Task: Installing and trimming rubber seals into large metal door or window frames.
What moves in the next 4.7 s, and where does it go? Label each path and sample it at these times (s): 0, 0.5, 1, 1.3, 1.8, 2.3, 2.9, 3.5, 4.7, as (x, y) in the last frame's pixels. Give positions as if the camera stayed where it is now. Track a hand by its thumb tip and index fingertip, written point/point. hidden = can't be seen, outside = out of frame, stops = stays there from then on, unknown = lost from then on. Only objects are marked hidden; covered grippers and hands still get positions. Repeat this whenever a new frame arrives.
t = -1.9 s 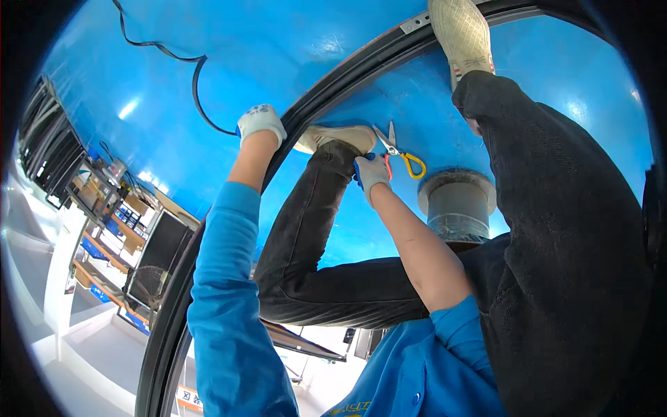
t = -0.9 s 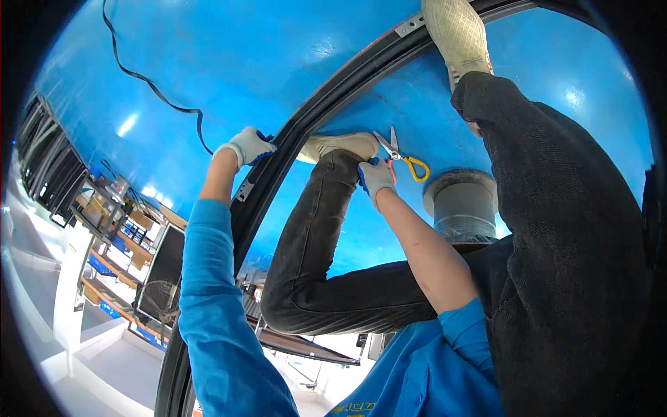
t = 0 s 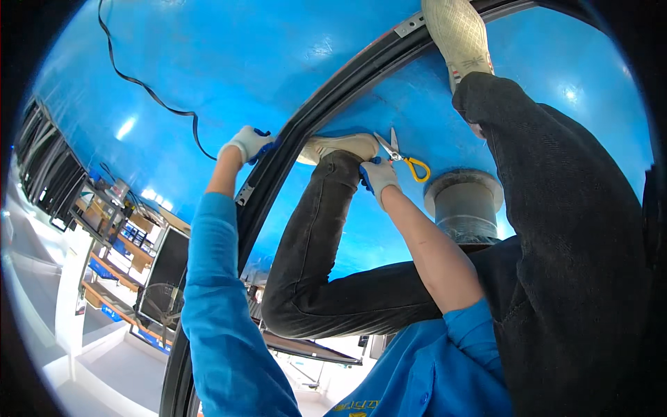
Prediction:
scissors with yellow and red handles: (399, 157) (395, 154) (424, 132) (420, 125) hidden hidden hidden hidden hidden
black rubber seal strip: (175, 112) (169, 115) (142, 100) (148, 64) hidden hidden hidden hidden hidden
left hand: (271, 141)/(259, 146) (273, 134)/(258, 135) (379, 115)/(362, 99) (322, 73)/(304, 82) (442, 352)/(460, 388) unknown
right hand: (363, 164)/(365, 167) (400, 156)/(406, 130) (415, 124)/(408, 103) (407, 98)/(409, 91) unknown

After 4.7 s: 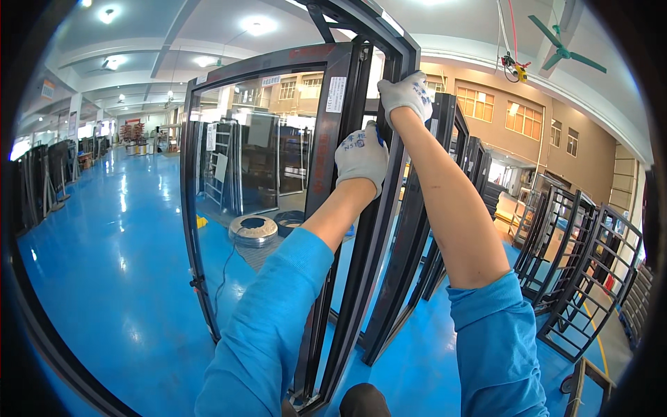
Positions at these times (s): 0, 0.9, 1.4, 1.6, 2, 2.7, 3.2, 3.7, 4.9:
scissors with yellow and red handles: hidden hidden hidden hidden hidden hidden outside outside (418, 166)
black rubber seal strip: hidden hidden hidden (369, 147) (369, 149) (286, 307) (301, 330) (302, 287) (365, 151)
left hand: (378, 143)/(372, 135) (376, 140)/(370, 131) (375, 130)/(368, 127) (362, 172)/(355, 175) (358, 166)/(359, 176) (352, 162)/(355, 167) (390, 316)/(394, 309) (342, 169)/(345, 154) (362, 164)/(364, 174)
right hand: (386, 83)/(409, 85) (389, 75)/(411, 80) (385, 83)/(410, 83) (388, 85)/(413, 84) (383, 101)/(411, 101) (389, 101)/(407, 104) outside outside (408, 155)/(418, 180)

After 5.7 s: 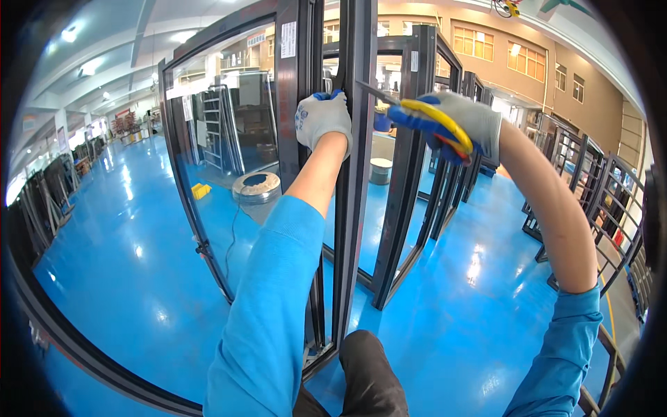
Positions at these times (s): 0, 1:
scissors with yellow and red handles: (409, 107) (389, 111)
black rubber seal strip: (338, 83) (281, 213)
left hand: (337, 97)/(334, 107) (313, 77)/(312, 87)
right hand: (405, 105)/(413, 121) (380, 107)/(385, 135)

